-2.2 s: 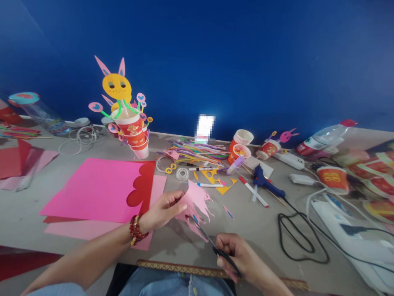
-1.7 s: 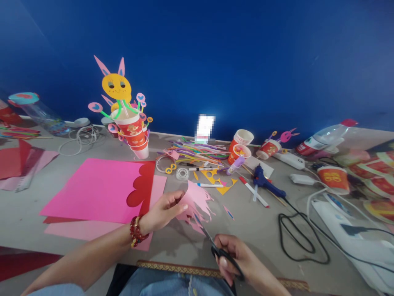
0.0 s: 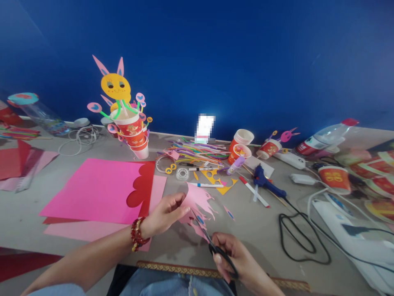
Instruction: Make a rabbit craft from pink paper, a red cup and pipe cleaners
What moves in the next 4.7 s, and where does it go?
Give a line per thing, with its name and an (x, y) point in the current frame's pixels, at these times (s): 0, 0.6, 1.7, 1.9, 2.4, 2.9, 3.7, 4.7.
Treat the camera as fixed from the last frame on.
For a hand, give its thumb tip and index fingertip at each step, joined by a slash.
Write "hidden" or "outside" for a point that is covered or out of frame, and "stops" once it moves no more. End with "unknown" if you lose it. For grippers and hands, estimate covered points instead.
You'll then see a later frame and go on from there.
black-handled scissors: (212, 246) (211, 244) (212, 246) (212, 246) (211, 245) (210, 245) (236, 237) (214, 219)
right hand: (213, 255)/(219, 256) (213, 255)/(218, 256) (210, 255)/(219, 257) (210, 255)/(219, 258) (210, 256)/(219, 258) (208, 254)/(218, 257) (237, 254)/(239, 249) (199, 226)/(210, 222)

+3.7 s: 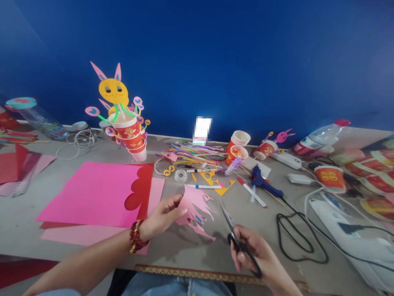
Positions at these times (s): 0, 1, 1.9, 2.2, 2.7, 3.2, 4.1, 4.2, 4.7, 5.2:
black-handled scissors: (234, 238) (211, 220) (240, 222) (283, 234) (275, 229) (289, 236) (240, 199) (249, 197) (252, 202) (227, 201)
jagged light pink paper sheet: (195, 205) (192, 208) (197, 213) (198, 215) (202, 222) (211, 218) (208, 221) (210, 219) (217, 219) (209, 219)
pink and blue paper rabbit ear: hidden (199, 226) (218, 224) (254, 235) (252, 228) (261, 232) (228, 201) (235, 199) (235, 206) (209, 206)
right hand: (235, 254)/(237, 250) (197, 227)/(208, 223) (220, 230)/(228, 223) (259, 238)/(271, 236) (259, 228)/(262, 221) (268, 235)/(275, 230) (231, 203)/(237, 199) (238, 201)/(244, 198) (237, 206)/(242, 204) (215, 206)/(219, 201)

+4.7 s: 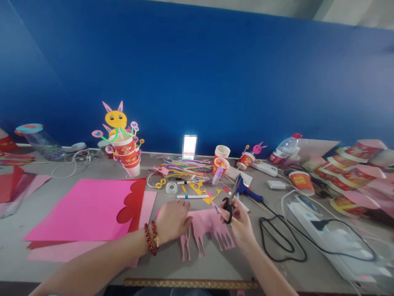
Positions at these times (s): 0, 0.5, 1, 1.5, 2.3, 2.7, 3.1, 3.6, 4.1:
black-handled scissors: (230, 203) (208, 203) (200, 203) (202, 205) (199, 207) (198, 208) (197, 208) (197, 209) (210, 198)
jagged light pink paper sheet: (204, 224) (193, 219) stops
pink and blue paper rabbit ear: (217, 209) (193, 208) (193, 218) (193, 220) (184, 201) (187, 191) (186, 190) (186, 191) (189, 197)
left hand: (191, 217)/(188, 212) (193, 204)/(192, 212) (192, 219)/(191, 220) (195, 217)/(192, 218) (189, 200)/(186, 206) (193, 190)/(190, 195) (192, 189)/(190, 194) (192, 190)/(190, 195) (194, 198)/(193, 201)
right hand: (217, 208)/(223, 206) (198, 207)/(203, 205) (191, 212)/(197, 206) (193, 213)/(199, 206) (194, 210)/(198, 212) (196, 211)/(199, 215) (194, 210)/(199, 215) (193, 212)/(199, 216) (200, 202)/(203, 202)

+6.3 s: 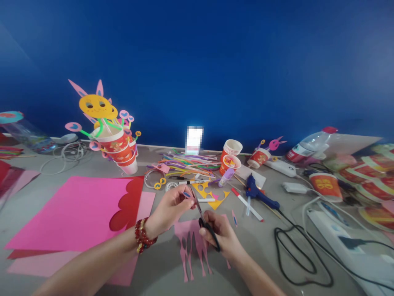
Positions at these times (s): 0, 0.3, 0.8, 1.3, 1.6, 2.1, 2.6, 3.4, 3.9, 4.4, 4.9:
black-handled scissors: (204, 222) (208, 220) (219, 217) (204, 222) (202, 223) (203, 224) (203, 224) (206, 220) (217, 216) (223, 214) (222, 214)
pink and blue paper rabbit ear: (188, 196) (190, 198) (202, 210) (195, 199) (195, 198) (195, 199) (194, 199) (194, 199) (203, 212) (204, 215) (205, 219)
left hand: (194, 200)/(193, 203) (196, 204)/(197, 205) (202, 217)/(200, 220) (195, 205)/(195, 209) (195, 204)/(195, 209) (195, 205)/(195, 209) (195, 204)/(195, 209) (196, 204)/(194, 211) (201, 216)/(198, 220) (200, 218)/(198, 221) (204, 217)/(199, 224)
right hand: (199, 230)/(208, 230) (200, 225)/(210, 225) (201, 226)/(209, 214) (199, 231)/(205, 228) (199, 232)/(205, 230) (199, 232)/(205, 230) (199, 232)/(205, 231) (202, 226)/(208, 228) (202, 227)/(208, 216) (206, 220)/(211, 213) (206, 220)/(212, 212)

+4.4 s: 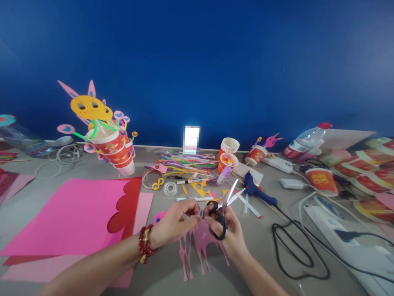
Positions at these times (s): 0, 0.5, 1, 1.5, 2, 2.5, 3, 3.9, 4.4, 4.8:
black-handled scissors: (220, 212) (220, 213) (221, 212) (211, 214) (201, 220) (201, 221) (210, 212) (232, 214) (235, 211) (226, 213)
pink and blue paper rabbit ear: (202, 214) (203, 217) (203, 216) (196, 204) (194, 201) (194, 201) (193, 200) (194, 202) (196, 206) hidden
pink and blue paper rabbit ear: (232, 217) (232, 217) (232, 217) (232, 217) (232, 217) (232, 217) hidden hidden hidden (214, 216)
left hand: (198, 217)/(195, 220) (201, 216)/(197, 223) (202, 218)/(199, 222) (196, 205)/(193, 210) (194, 200)/(190, 206) (194, 201)/(190, 207) (195, 198)/(193, 205) (196, 204)/(195, 205) (197, 211)/(198, 211) (207, 216)/(206, 221)
right hand: (203, 219)/(208, 212) (204, 219)/(210, 210) (204, 218)/(210, 210) (200, 220)/(204, 216) (198, 228)/(204, 228) (197, 228)/(205, 228) (203, 217)/(213, 216) (238, 221)/(237, 214) (239, 219)/(239, 215) (217, 219)/(219, 214)

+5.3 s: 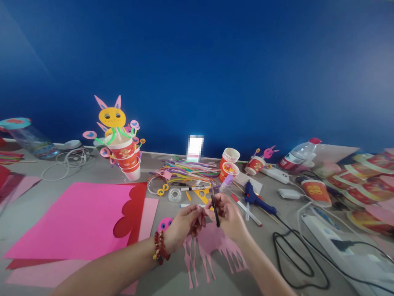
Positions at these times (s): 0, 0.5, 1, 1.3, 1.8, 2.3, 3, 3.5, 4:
black-handled scissors: (214, 204) (219, 209) (218, 210) (219, 209) (220, 207) (208, 217) (207, 217) (221, 209) (223, 209)
pink and blue paper rabbit ear: (205, 206) (209, 213) (210, 213) (209, 212) (207, 209) (198, 196) (197, 197) (205, 212) (206, 214)
left hand: (205, 207)/(203, 217) (210, 213)/(212, 211) (208, 213)/(213, 211) (209, 212)/(214, 213) (208, 208)/(201, 214) (199, 194)/(192, 202) (199, 195)/(193, 202) (205, 210)/(201, 215) (206, 213)/(200, 215)
right hand: (204, 211)/(211, 208) (207, 217)/(212, 208) (206, 218)/(213, 212) (206, 218)/(213, 211) (206, 213)/(214, 209) (203, 219)/(206, 225) (201, 220)/(210, 225) (206, 214)/(211, 210) (207, 217)/(213, 210)

